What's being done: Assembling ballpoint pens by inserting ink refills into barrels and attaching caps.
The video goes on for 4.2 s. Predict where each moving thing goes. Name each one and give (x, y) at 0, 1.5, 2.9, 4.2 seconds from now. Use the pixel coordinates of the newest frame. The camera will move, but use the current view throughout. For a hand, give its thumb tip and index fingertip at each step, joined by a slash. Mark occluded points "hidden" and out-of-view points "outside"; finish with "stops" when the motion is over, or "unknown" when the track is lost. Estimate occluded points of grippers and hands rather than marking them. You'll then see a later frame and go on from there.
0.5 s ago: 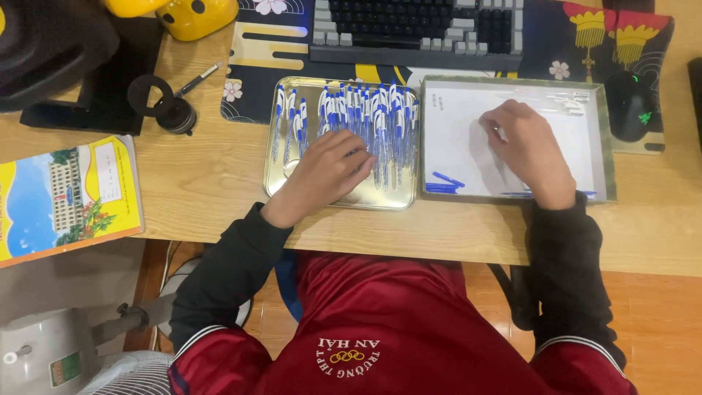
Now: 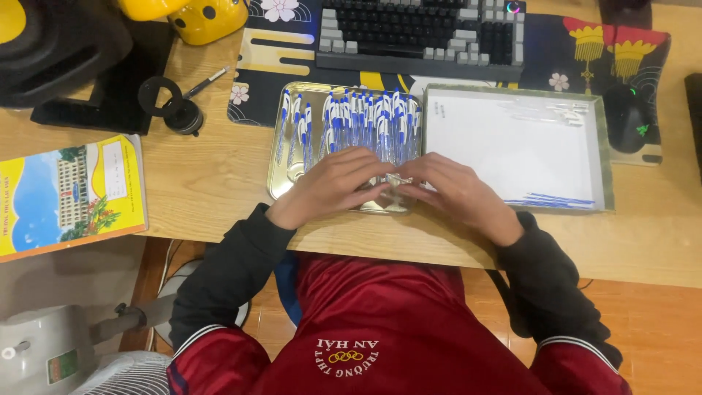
clear pen barrel with white end: (388, 180) (409, 133) (417, 133) (419, 143)
left hand: (388, 188)/(400, 172) (369, 146)/(378, 134) (373, 149)/(382, 139) (380, 161)/(385, 152)
right hand: (404, 192)/(399, 181) (446, 143)/(444, 135) (468, 121)/(472, 114) (461, 121)/(468, 116)

